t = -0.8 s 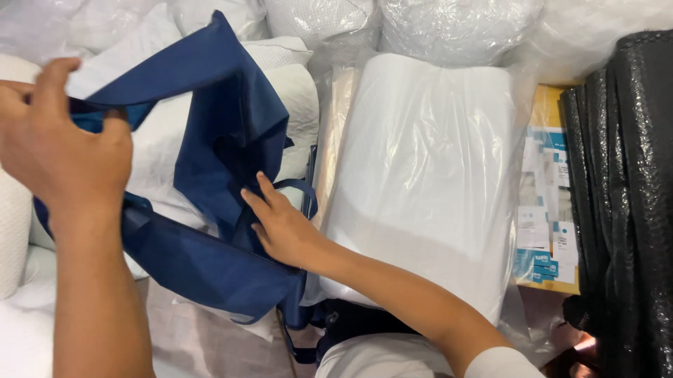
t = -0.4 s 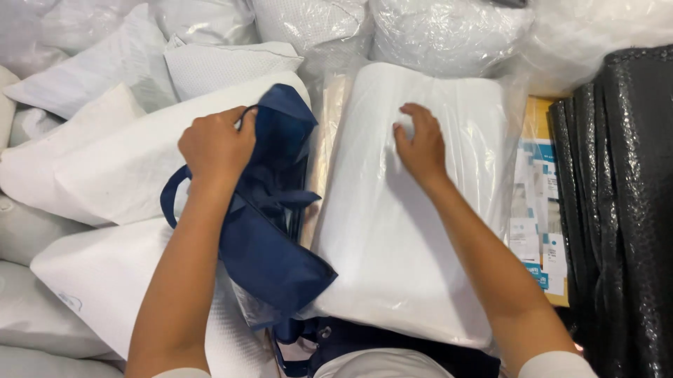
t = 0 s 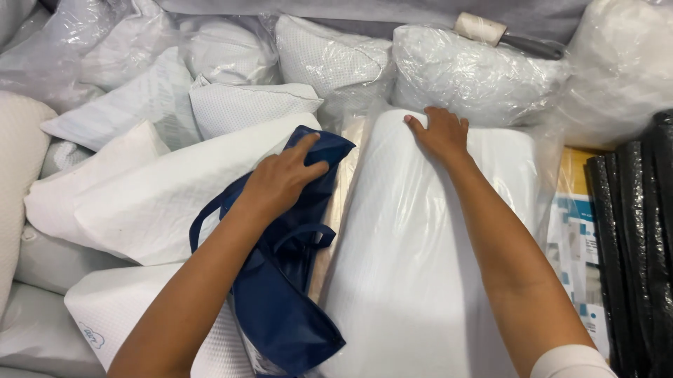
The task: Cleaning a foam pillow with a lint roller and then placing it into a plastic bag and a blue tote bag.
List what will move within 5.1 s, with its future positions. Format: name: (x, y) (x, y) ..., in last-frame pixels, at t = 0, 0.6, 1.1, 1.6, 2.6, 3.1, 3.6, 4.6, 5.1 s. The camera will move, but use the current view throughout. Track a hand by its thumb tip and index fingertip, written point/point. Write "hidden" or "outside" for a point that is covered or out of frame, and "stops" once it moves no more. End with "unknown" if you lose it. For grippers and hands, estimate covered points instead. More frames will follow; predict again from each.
blue tote bag with clear panel: (282, 252) (306, 228) (334, 223) (326, 217) (324, 206) (315, 203) (324, 212) (314, 231) (307, 214)
white foam pillow in clear plastic bag: (431, 252) (459, 255) (466, 289) (456, 283) (442, 279) (436, 279) (428, 281) (425, 290) (426, 244)
left hand: (302, 165)/(320, 162) (339, 104)/(356, 82) (449, 91)/(476, 79) (388, 212)/(426, 147) (328, 314)/(308, 294) (279, 313)/(273, 303) (312, 327)/(299, 324) (320, 346)/(301, 322) (319, 346)/(318, 324)
right hand: (409, 115)/(427, 114) (441, 125)/(459, 121) (421, 164)/(418, 127) (440, 142)/(458, 119) (416, 150)/(424, 126) (413, 153)/(421, 140) (415, 147)/(423, 137) (413, 158)/(414, 143) outside

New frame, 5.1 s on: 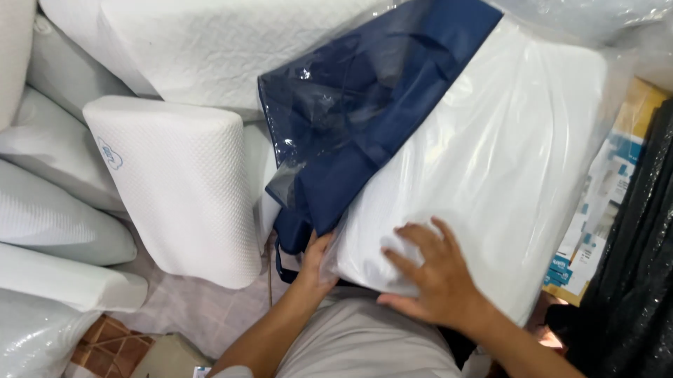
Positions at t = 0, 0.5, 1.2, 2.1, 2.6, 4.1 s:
blue tote bag with clear panel: (357, 110) (346, 117) (359, 104) (346, 106) (345, 105) (360, 116)
white foam pillow in clear plastic bag: (468, 168) (466, 162) (463, 149) (436, 130) (421, 125) (433, 149)
left hand: (333, 235)/(336, 219) (331, 214)/(331, 213) (324, 214)/(319, 204) (351, 231)/(358, 228) (361, 242)/(355, 232) outside
right hand: (376, 298)/(382, 247) (364, 213)/(360, 200) (459, 253)/(511, 240) (438, 207)/(488, 201) (420, 203)/(457, 199) (571, 90)/(567, 83)

